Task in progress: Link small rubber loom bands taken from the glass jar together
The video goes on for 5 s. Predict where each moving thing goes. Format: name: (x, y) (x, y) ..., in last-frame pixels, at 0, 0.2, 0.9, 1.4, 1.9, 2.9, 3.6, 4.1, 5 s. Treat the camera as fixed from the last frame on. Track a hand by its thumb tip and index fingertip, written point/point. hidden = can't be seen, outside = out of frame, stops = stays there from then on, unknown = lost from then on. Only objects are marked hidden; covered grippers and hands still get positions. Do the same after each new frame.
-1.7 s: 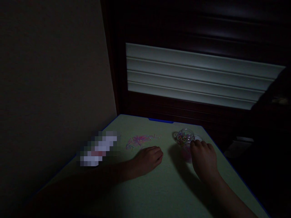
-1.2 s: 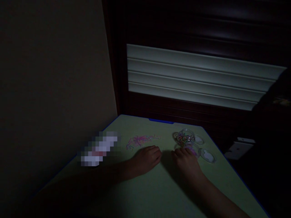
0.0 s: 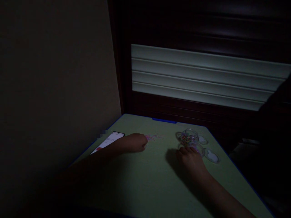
small rubber loom band: hidden hidden hidden (163, 145) (166, 148) (169, 150) (175, 149) hidden hidden
left hand: (143, 147)/(142, 148) (144, 148)/(143, 149) (148, 145)/(146, 148) (159, 151)/(162, 153) (163, 153)/(164, 154) (164, 155)/(165, 156) stops
right hand: (182, 157)/(178, 156) (182, 157)/(179, 157) (182, 156)/(179, 155) (181, 153)/(179, 154) (176, 155)/(172, 148) (173, 158)/(172, 157) (179, 155)/(177, 155) (195, 146)/(190, 140) (206, 146)/(201, 144)

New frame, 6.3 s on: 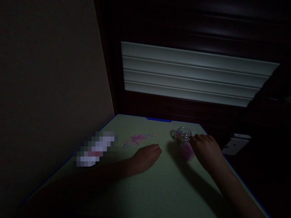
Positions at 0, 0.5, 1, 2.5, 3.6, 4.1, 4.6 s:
small rubber loom band: hidden hidden hidden hidden (157, 150) (162, 154) (163, 153)
left hand: (159, 154)/(158, 156) (159, 155)/(159, 156) (150, 144)/(150, 146) (123, 141)/(124, 144) (156, 152)/(156, 153) (161, 156)/(159, 157) (160, 156)/(158, 158)
right hand: (195, 144)/(192, 143) (179, 149)/(176, 148) (173, 156)/(170, 156) (173, 158)/(171, 157) (174, 152)/(173, 153) (169, 153)/(171, 155) (166, 157)/(168, 160)

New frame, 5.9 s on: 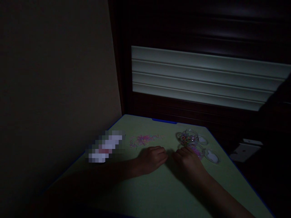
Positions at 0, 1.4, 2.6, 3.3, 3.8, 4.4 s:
left hand: (166, 159)/(165, 159) (166, 158)/(165, 159) (165, 158)/(165, 158) (135, 138)/(134, 142) (128, 144)/(129, 146) (130, 143)/(129, 147)
right hand: (176, 158)/(176, 162) (209, 148)/(204, 149) (180, 158)/(178, 158) stops

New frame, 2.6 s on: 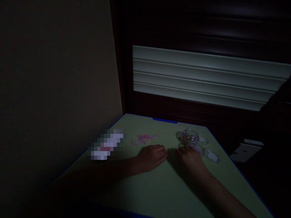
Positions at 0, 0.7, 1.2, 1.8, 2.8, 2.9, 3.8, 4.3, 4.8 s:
small rubber loom band: hidden hidden hidden (134, 143) (151, 141) (155, 144) (172, 147) (173, 149) hidden
left hand: (166, 157)/(165, 157) (136, 137)/(134, 141) (129, 142)/(130, 145) (130, 142)/(129, 146) (149, 143)/(149, 146) (153, 146)/(154, 148) (170, 152)/(171, 154) stops
right hand: (180, 157)/(178, 157) (181, 157)/(178, 156) (182, 157)/(179, 157) (181, 156)/(178, 157) (180, 153)/(179, 155) (181, 152)/(180, 154) (180, 153)/(175, 146) (179, 152)/(179, 154) (190, 147)/(187, 146)

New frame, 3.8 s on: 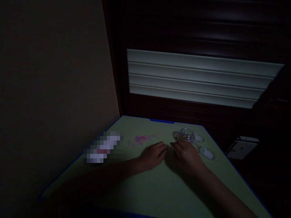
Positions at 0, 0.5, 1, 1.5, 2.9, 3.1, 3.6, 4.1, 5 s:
left hand: (166, 151)/(167, 153) (166, 152)/(167, 154) (166, 152)/(167, 154) (166, 152)/(167, 154) (152, 152)/(152, 154) (142, 144)/(143, 146) (132, 142)/(131, 145) (127, 145)/(128, 147) (130, 143)/(127, 147)
right hand: (175, 152)/(170, 146) (175, 151)/(175, 153) (186, 146)/(183, 145) (197, 145)/(194, 145) (177, 154)/(175, 156) stops

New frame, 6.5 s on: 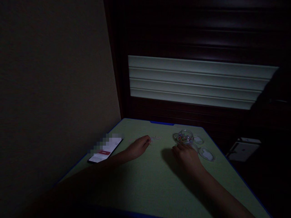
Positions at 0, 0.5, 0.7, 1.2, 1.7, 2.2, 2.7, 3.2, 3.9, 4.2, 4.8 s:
small rubber loom band: (151, 143) (164, 147) (165, 147) (168, 148) hidden hidden hidden hidden hidden hidden hidden
left hand: (150, 142)/(150, 145) (164, 144)/(164, 148) (164, 146)/(164, 149) (165, 147)/(165, 150) (165, 148)/(165, 152) (163, 146)/(164, 150) (164, 148)/(165, 150) (163, 147)/(164, 149) (134, 145)/(134, 149) (133, 153)/(132, 153) (129, 152)/(135, 148)
right hand: (175, 151)/(175, 153) (175, 150)/(171, 144) (173, 151)/(170, 146) (174, 154)/(171, 152) (182, 148)/(179, 144) (198, 146)/(194, 146) (190, 147)/(184, 142) (172, 156)/(168, 153) (163, 151)/(160, 147) (157, 148)/(155, 144) (158, 152)/(155, 148)

